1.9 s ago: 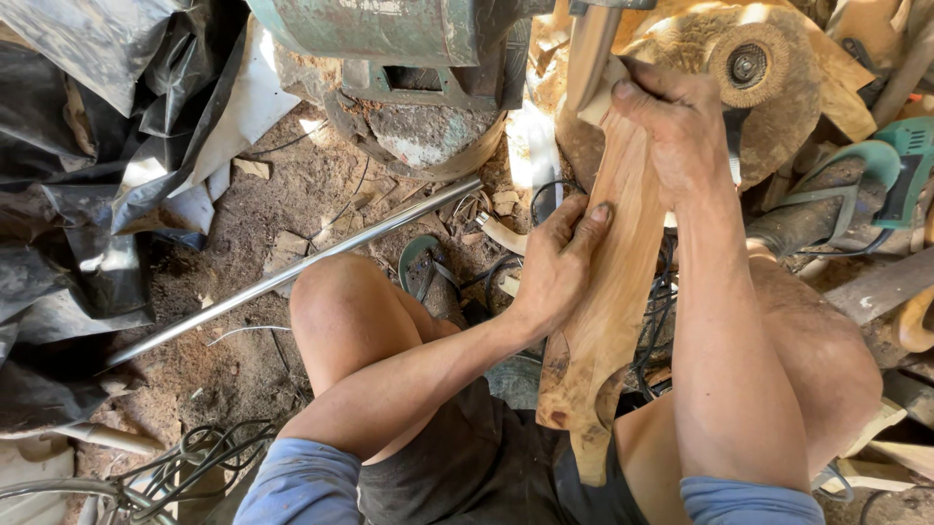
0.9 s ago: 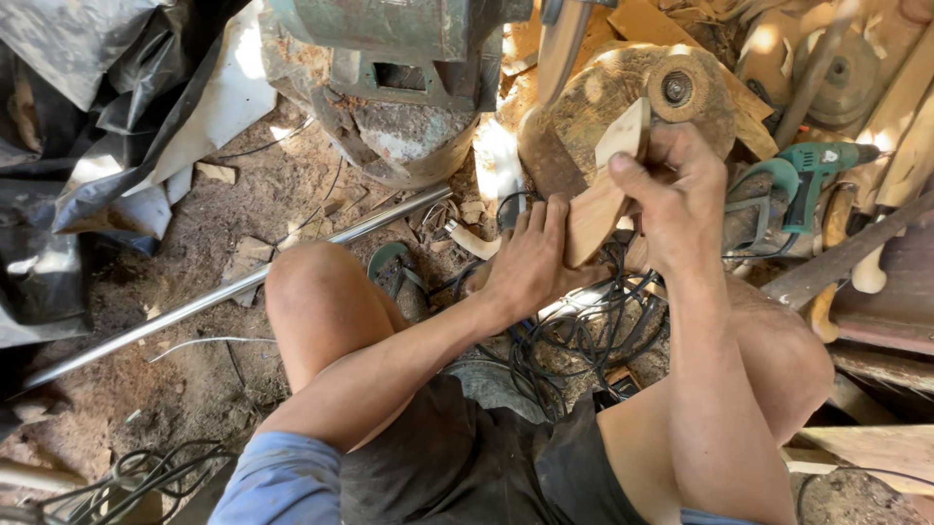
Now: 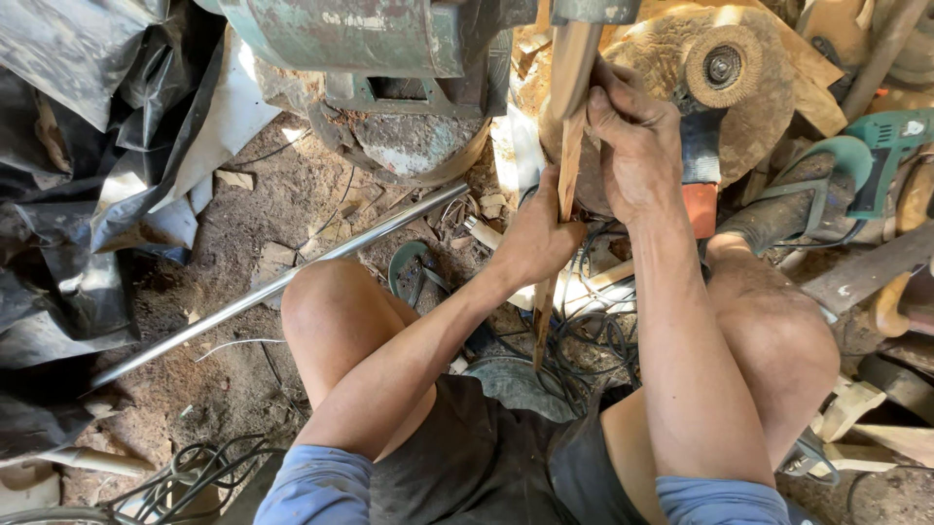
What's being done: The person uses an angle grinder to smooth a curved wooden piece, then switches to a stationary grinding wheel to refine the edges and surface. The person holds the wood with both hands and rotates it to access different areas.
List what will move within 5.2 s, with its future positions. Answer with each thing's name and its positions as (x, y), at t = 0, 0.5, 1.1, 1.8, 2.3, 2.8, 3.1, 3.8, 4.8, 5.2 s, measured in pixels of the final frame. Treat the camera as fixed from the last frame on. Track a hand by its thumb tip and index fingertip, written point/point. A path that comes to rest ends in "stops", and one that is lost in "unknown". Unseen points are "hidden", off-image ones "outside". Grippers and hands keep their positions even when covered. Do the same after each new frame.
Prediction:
curved flat wooden piece: (560, 219) (566, 201) (563, 211) (561, 219) (563, 202) (570, 195) (565, 205) (561, 221) (564, 198) (564, 217)
left hand: (572, 235)/(547, 165) (581, 208)/(560, 145) (572, 234)/(559, 177) (573, 240)/(558, 179) (581, 203)/(561, 161) (586, 200)/(562, 150) (576, 229)/(559, 175) (570, 241)/(559, 188) (585, 193)/(550, 135) (577, 229)/(558, 180)
right hand: (589, 100)/(584, 68) (596, 74)/(588, 50) (587, 107)/(583, 74) (583, 121)/(582, 83) (585, 81)/(584, 40) (597, 74)/(590, 36) (587, 104)/(582, 65) (584, 121)/(584, 83) (590, 63)/(589, 23) (585, 112)/(583, 69)

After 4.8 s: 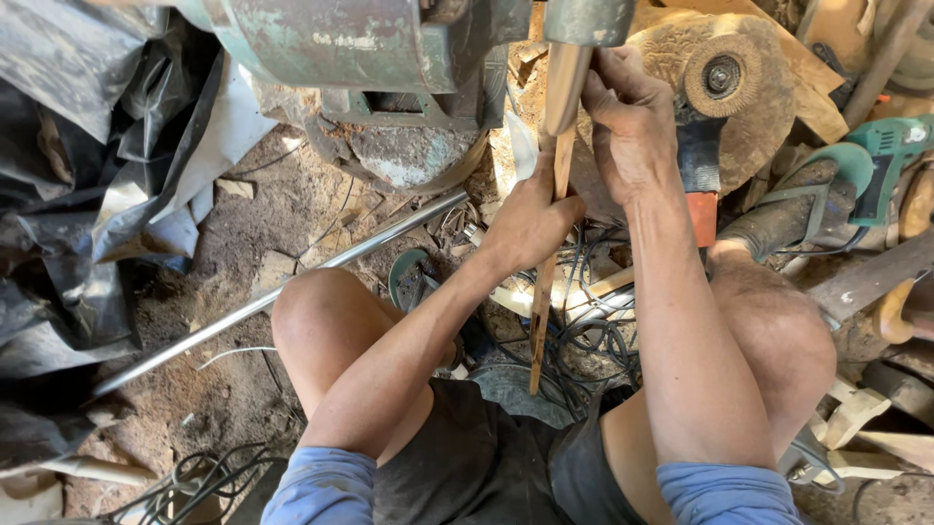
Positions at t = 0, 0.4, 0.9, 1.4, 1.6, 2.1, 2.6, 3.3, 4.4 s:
curved flat wooden piece: (556, 216) (556, 235) (552, 265) (592, 253) (596, 312) (588, 313) (558, 255) (556, 237) (543, 261)
left hand: (577, 211)/(543, 151) (570, 246)/(551, 195) (564, 277)/(554, 235) (618, 260)/(586, 219) (628, 192)/(638, 197) (592, 186)/(607, 182) (596, 210)/(571, 175) (585, 161)/(569, 141) (563, 270)/(544, 225)
right hand: (580, 84)/(578, 44) (574, 132)/(572, 89) (573, 177)/(569, 134) (628, 141)/(618, 109) (652, 134)/(647, 96) (621, 141)/(608, 106) (596, 132)/(589, 85) (585, 86)/(574, 51) (552, 211)/(554, 143)

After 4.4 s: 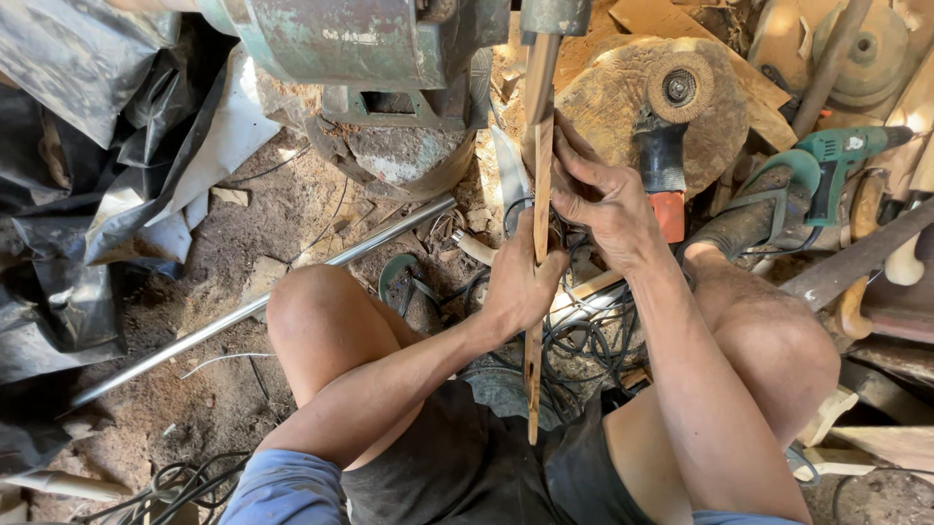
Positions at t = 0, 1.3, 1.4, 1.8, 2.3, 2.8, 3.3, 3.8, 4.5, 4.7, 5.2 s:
curved flat wooden piece: (540, 248) (548, 252) (548, 252) (551, 244) (553, 247) (553, 240) (547, 227) (547, 234) (548, 245) (548, 233) (551, 217)
left hand: (558, 256)/(540, 217) (565, 253)/(549, 214) (567, 251)/(549, 214) (567, 236)/(552, 205) (568, 256)/(553, 218) (569, 239)/(552, 203) (565, 216)/(550, 189) (567, 227)/(549, 186) (565, 245)/(551, 218) (566, 229)/(550, 193) (573, 197)/(552, 159)
right hand: (548, 198)/(548, 136) (558, 196)/(559, 140) (557, 191)/(558, 135) (561, 177)/(564, 120) (569, 189)/(572, 134) (563, 168)/(567, 109) (561, 143)/(562, 89) (560, 156)/(564, 100) (559, 176)/(563, 119) (565, 163)/(570, 101) (574, 121)/(575, 68)

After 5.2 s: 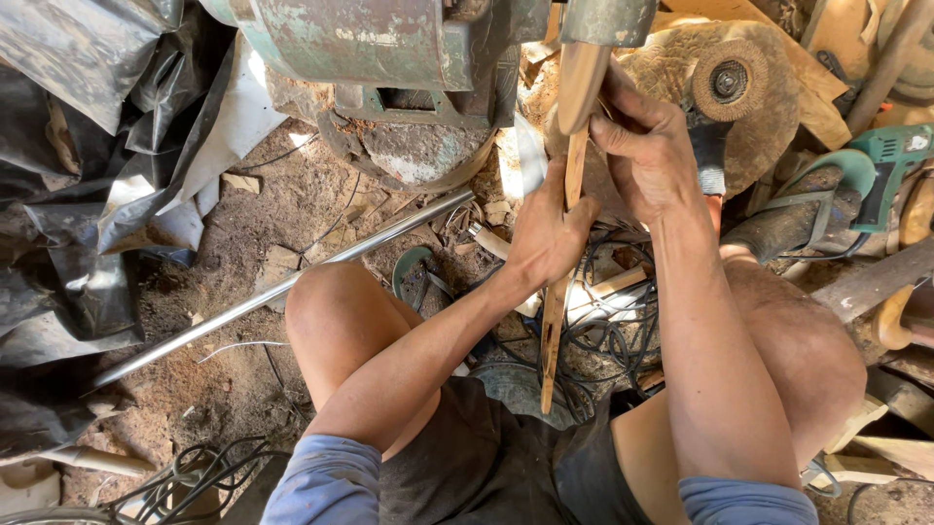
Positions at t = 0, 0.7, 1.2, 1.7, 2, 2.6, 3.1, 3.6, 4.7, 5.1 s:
curved flat wooden piece: (566, 226) (565, 216) (568, 262) (593, 253) (568, 243) (567, 226) (563, 222) (563, 226) (588, 258) (572, 249)
left hand: (590, 207)/(569, 161) (588, 209)/(576, 181) (582, 261)/(570, 229) (618, 260)/(581, 198) (595, 231)/(577, 187) (601, 175)/(567, 137) (599, 156)/(586, 140) (599, 176)/(578, 149) (598, 277)/(570, 204) (592, 277)/(569, 207)
right hand: (596, 125)/(599, 65) (590, 129)/(594, 75) (593, 193)/(593, 132) (630, 188)/(627, 124) (590, 161)/(593, 96) (601, 95)/(593, 53) (594, 86)/(586, 51) (595, 104)/(589, 59) (650, 192)/(651, 124) (596, 187)/(601, 117)

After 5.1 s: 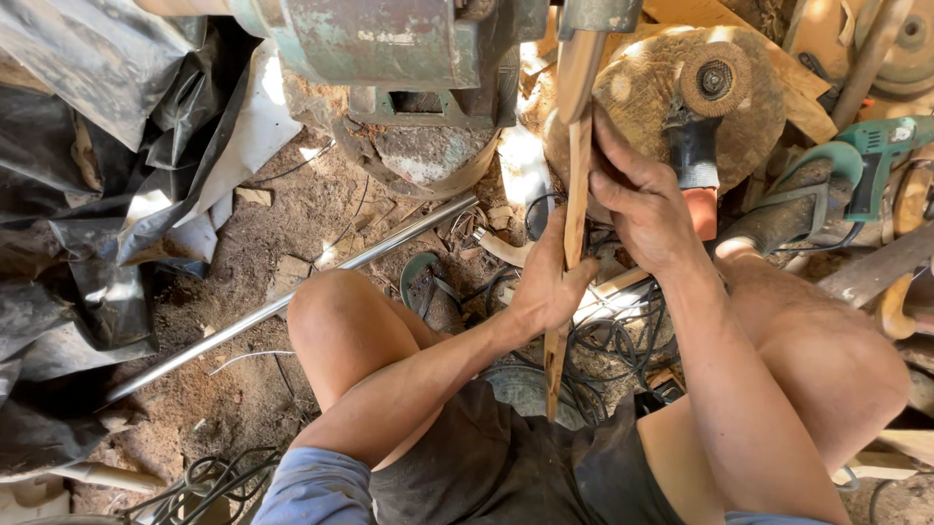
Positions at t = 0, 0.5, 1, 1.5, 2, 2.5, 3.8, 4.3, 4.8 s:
curved flat wooden piece: (574, 241) (567, 222) (569, 215) (569, 220) (569, 223) (572, 233) stops
left hand: (593, 267)/(569, 202) (588, 230)/(575, 188) (596, 189)/(582, 164) (602, 175)/(553, 140) (600, 184)/(581, 160) (594, 223)/(583, 186) (600, 211)/(582, 171) (602, 174)/(580, 142) (599, 160)/(585, 141)
right hand: (594, 179)/(595, 113) (586, 141)/(584, 77) (592, 93)/(583, 55) (596, 81)/(584, 48) (592, 90)/(583, 58) (588, 135)/(582, 84) (589, 137)/(590, 75) (593, 98)/(590, 59) (593, 91)/(584, 54)

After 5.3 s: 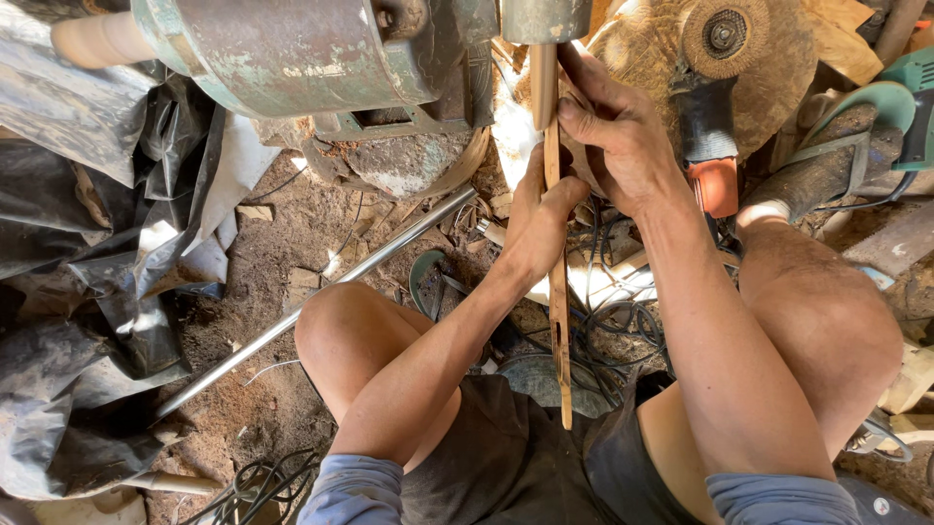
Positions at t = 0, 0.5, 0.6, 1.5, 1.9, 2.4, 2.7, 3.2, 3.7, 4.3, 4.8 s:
curved flat wooden piece: (556, 233) (553, 235) (554, 237) (599, 246) (608, 249) (575, 260) (567, 258) (566, 240) (569, 234) (570, 240) (569, 246)
left hand: (582, 192)/(565, 153) (575, 228)/(568, 180) (573, 232)/(566, 186) (573, 256)/(586, 222) (615, 290)/(566, 215) (590, 309)/(563, 232) (589, 293)/(570, 229) (591, 253)/(570, 196) (595, 203)/(574, 167) (599, 175)/(550, 144) (595, 187)/(582, 166)
right hand: (559, 111)/(551, 54) (559, 162)/(555, 90) (557, 168)/(555, 102) (721, 225)/(716, 200) (705, 170)/(708, 128) (593, 174)/(586, 120) (575, 164)/(569, 101) (571, 105)/(566, 51) (574, 55)/(555, 43) (572, 42)/(556, 45) (569, 51)/(552, 51)

